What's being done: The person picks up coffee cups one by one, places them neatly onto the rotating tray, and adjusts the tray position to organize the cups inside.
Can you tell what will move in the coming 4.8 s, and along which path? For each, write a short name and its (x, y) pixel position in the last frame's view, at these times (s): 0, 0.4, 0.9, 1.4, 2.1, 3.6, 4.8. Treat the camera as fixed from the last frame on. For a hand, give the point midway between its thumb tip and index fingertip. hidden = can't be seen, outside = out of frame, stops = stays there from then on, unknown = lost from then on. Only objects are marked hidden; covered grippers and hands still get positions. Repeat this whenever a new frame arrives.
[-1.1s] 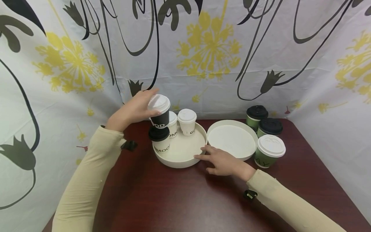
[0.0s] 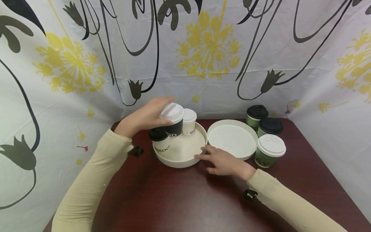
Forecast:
black cup with white lid: (173, 120) (175, 126) (177, 133) (178, 141) (178, 146) hidden (176, 148)
left hand: (176, 111) (180, 118) (182, 126) (183, 134) (183, 139) unknown

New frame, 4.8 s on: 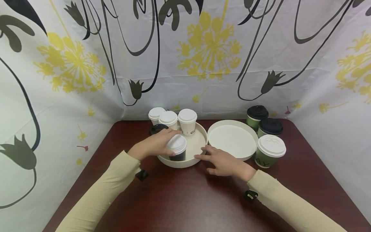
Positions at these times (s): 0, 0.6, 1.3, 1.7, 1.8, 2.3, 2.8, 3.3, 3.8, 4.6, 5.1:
black cup with white lid: (177, 148) (177, 148) (175, 148) (175, 148) (175, 148) (175, 148) (174, 147) (173, 147) (172, 147) stops
left hand: (182, 143) (184, 143) (202, 168) (198, 173) (197, 173) unknown

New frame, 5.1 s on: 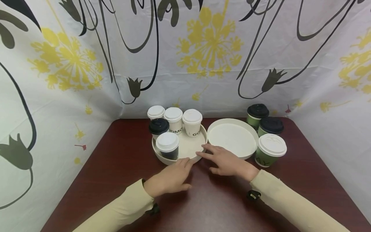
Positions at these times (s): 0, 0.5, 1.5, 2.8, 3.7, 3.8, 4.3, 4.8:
left hand: (197, 173) (194, 172) (190, 171) (176, 111) (165, 103) (164, 104) (161, 109) (161, 109)

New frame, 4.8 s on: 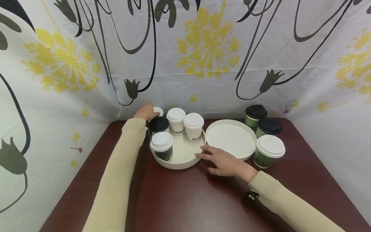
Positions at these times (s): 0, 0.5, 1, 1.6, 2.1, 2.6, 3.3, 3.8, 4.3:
white cup with white lid: (157, 114) (157, 114) (157, 114) (155, 112) (154, 110) (155, 105) (163, 100) (172, 103) (178, 109)
left hand: (158, 110) (158, 111) (158, 111) (157, 108) (157, 102) (159, 96) (167, 89) (176, 91) (182, 98)

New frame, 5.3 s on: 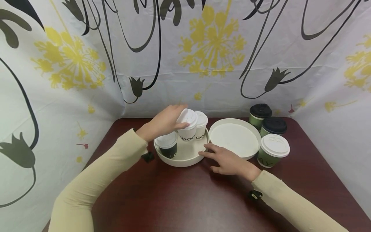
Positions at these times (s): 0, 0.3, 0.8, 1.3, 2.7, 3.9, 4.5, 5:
white cup with white lid: (187, 125) (188, 129) (189, 133) (189, 140) (190, 144) stops
left hand: (192, 115) (192, 118) (194, 124) (194, 130) (195, 137) stops

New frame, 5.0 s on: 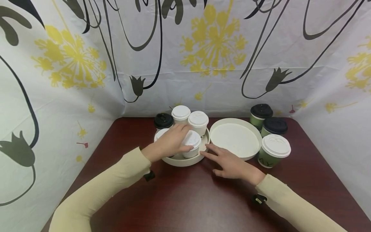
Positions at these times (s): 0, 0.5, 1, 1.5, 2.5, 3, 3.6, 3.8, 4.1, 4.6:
left hand: (196, 137) (211, 153) (223, 164) (230, 164) stops
right hand: (210, 161) (224, 154) (251, 144) (271, 145) (276, 146) (275, 146) (276, 145) (277, 144) (278, 142) (277, 138)

